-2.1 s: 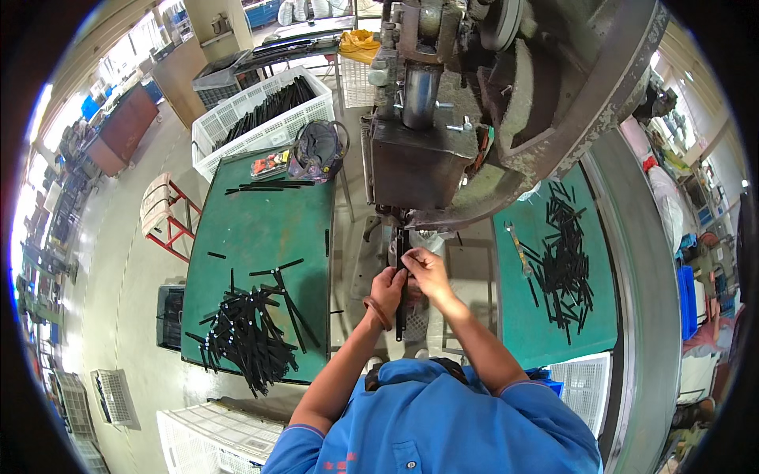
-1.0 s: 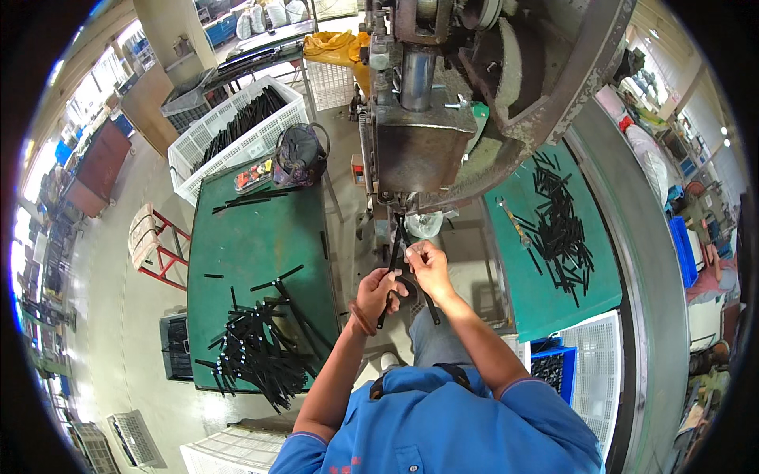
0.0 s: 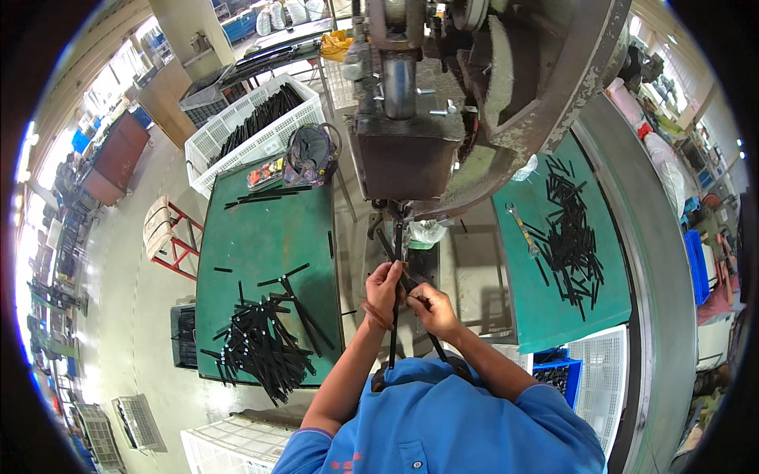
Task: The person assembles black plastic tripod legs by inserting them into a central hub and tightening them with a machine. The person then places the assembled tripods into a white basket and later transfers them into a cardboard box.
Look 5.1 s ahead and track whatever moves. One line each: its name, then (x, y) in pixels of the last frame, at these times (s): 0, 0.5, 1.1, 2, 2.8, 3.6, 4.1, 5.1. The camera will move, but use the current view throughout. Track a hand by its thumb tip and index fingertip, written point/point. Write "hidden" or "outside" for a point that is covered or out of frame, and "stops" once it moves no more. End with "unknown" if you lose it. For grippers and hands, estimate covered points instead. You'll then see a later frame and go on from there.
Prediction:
crossed black strip assembly: (400, 278) (403, 278) (395, 288) (395, 294) (400, 291) (399, 280) (404, 282) (326, 323)
short black strip: hidden hidden hidden hidden hidden (409, 240) (425, 240) (320, 264)
short black strip: hidden hidden hidden (534, 264) (458, 249) (452, 279) (454, 306) (396, 252)
left hand: (396, 262)/(405, 266) (397, 258)/(405, 263) (390, 265)/(396, 268) (386, 265)/(390, 270) (394, 264)/(401, 271) (398, 257)/(404, 265) (404, 259)/(409, 268) (310, 306)/(322, 308)
right hand: (408, 300)/(411, 300) (410, 233)/(412, 236) (397, 222)/(398, 230) (530, 277)/(533, 274) (448, 256)/(452, 253) (462, 261)/(459, 268) (461, 292)/(460, 299) (400, 230)/(401, 240)

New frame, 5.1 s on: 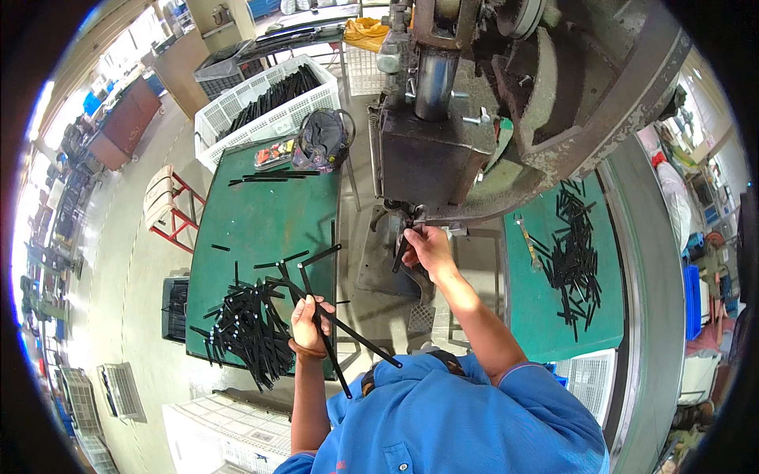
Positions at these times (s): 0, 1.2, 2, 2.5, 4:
crossed black strip assembly: (321, 315) (373, 305) (409, 283) (418, 282) (300, 383)
short black strip: (321, 255) (394, 248) (451, 239) (455, 235) (241, 371)
short black strip: (401, 252) (395, 246) (387, 251) (391, 244) (293, 338)
left hand: (307, 297)/(319, 299) (367, 287)/(378, 295) (412, 265)/(418, 276) (422, 260)/(428, 268) (298, 378)/(303, 363)
right hand: (407, 230)/(407, 240) (437, 210)/(441, 205) (453, 239)/(448, 252) (430, 300)/(418, 306) (365, 364)/(359, 363)

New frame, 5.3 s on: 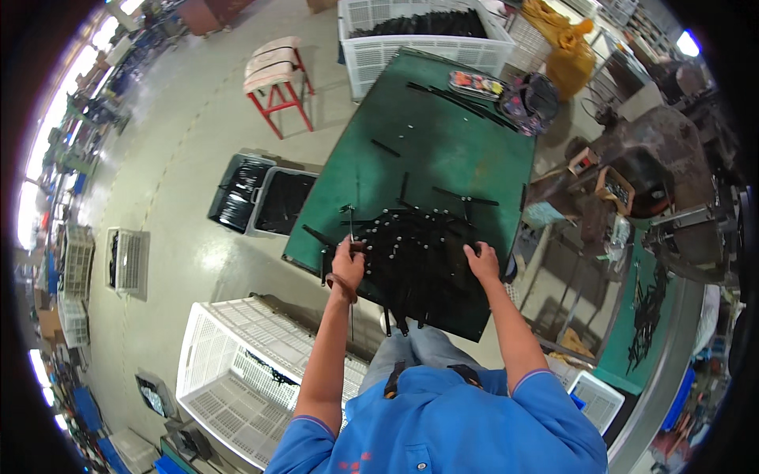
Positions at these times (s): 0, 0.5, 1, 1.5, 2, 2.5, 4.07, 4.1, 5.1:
pile of riveted black strip assemblies: (412, 258) (391, 265) (389, 262) (362, 256) (278, 275) (198, 366) (255, 339) (256, 341) (215, 329)
left hand: (361, 254)/(354, 236) (348, 277)/(321, 270) (360, 271)/(336, 276) (347, 272)/(351, 266) (279, 304)/(283, 288) (200, 374)/(201, 373) (257, 339)/(260, 338) (256, 337)/(257, 337) (218, 349)/(219, 345)
right hand: (466, 247)/(479, 243) (435, 257)/(456, 251) (421, 254)/(440, 243) (369, 270)/(373, 255) (305, 290)/(301, 271) (208, 362)/(200, 355) (264, 320)/(262, 316) (267, 320)/(265, 316) (284, 249)/(288, 248)

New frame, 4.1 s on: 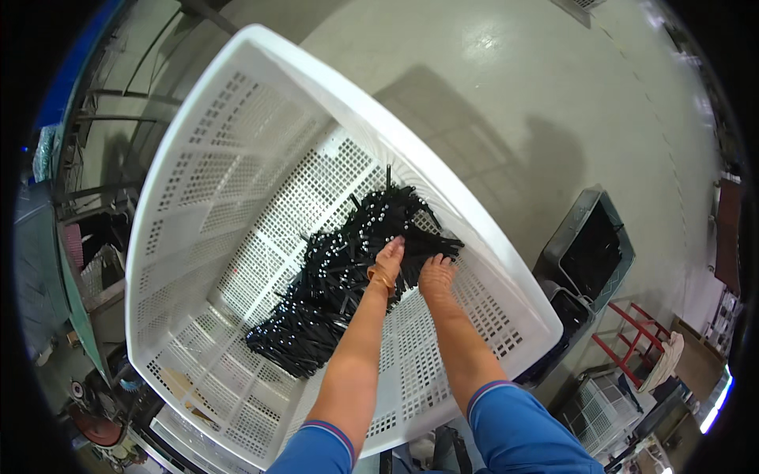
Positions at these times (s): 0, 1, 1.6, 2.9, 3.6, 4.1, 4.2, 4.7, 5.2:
pile of riveted black strip assemblies: (394, 233) (474, 329) hidden hidden hidden hidden hidden hidden hidden
bundle of long black strips: hidden (552, 351) (552, 351) (552, 327) (554, 341) (552, 346) (551, 348) (550, 351) (558, 343)
left hand: (403, 247)/(401, 237) (427, 355)/(434, 344) (566, 344)/(564, 331) (556, 290)/(558, 281) (564, 291)/(567, 284) (555, 318)/(564, 292) (554, 317)/(562, 293) (544, 338)/(556, 317) (551, 329)/(549, 315)
right hand: (427, 269)/(433, 258) (512, 447)/(509, 439) (506, 418)/(508, 414) (514, 342)/(527, 341) (516, 362)/(515, 365) (528, 345)/(527, 361) (522, 357)/(513, 373) (529, 349)/(517, 366) (551, 334)/(536, 344)

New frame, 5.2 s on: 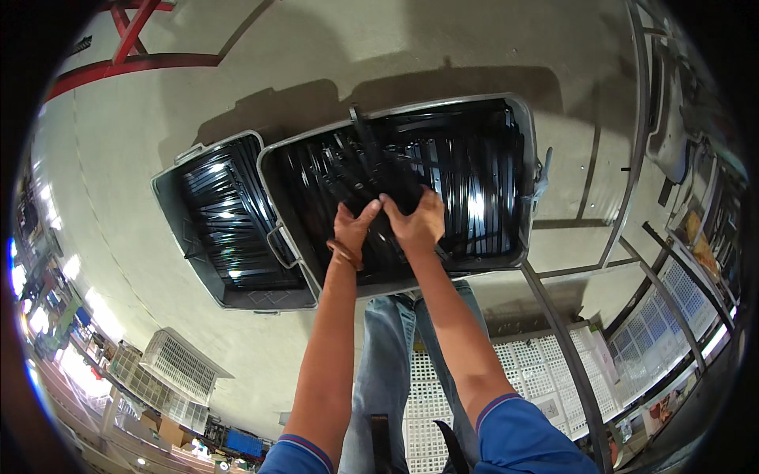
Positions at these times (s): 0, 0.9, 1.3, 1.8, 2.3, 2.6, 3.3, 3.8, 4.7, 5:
bundle of long black strips: (382, 187) (387, 195) (318, 207) (259, 275) outside hidden hidden hidden hidden hidden
left hand: (375, 203)/(361, 193) (384, 187)/(380, 184) (315, 207)/(314, 177) (275, 296)/(314, 209) outside outside unknown
right hand: (381, 198)/(421, 189) (396, 220)/(403, 195) (347, 250)/(359, 198) (363, 335)/(381, 234) outside outside unknown

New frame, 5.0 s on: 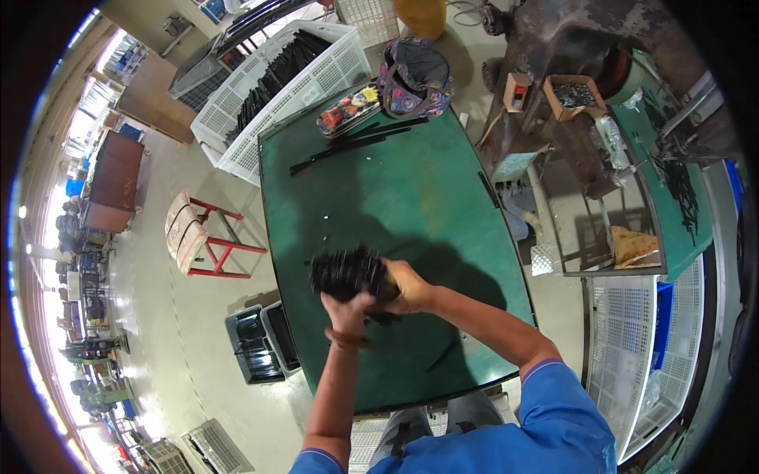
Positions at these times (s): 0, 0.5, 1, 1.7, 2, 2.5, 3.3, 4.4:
bundle of long black strips: (352, 276) (476, 210) (455, 214) (456, 214) (451, 217) (451, 217) (451, 217) hidden
long black strip: hidden hidden hidden (405, 291) (405, 291) (381, 340) (251, 418) (325, 353)
short black strip: (441, 355) (441, 355) (441, 355) (441, 355) (441, 355) (440, 357) (351, 258) hidden
left hand: (372, 290)/(355, 262) (494, 212)/(470, 191) (487, 210)/(471, 178) (448, 205)/(452, 187) (365, 312)/(354, 295) (369, 349)/(364, 345) (254, 424)/(250, 422) (302, 364)/(303, 359)
right hand: (369, 307)/(369, 274) (465, 211)/(462, 207) (468, 227)/(462, 231) (463, 252)/(462, 256) (459, 265)/(460, 263) (455, 355)/(450, 349) (358, 263)/(368, 258) (328, 346)/(329, 344)

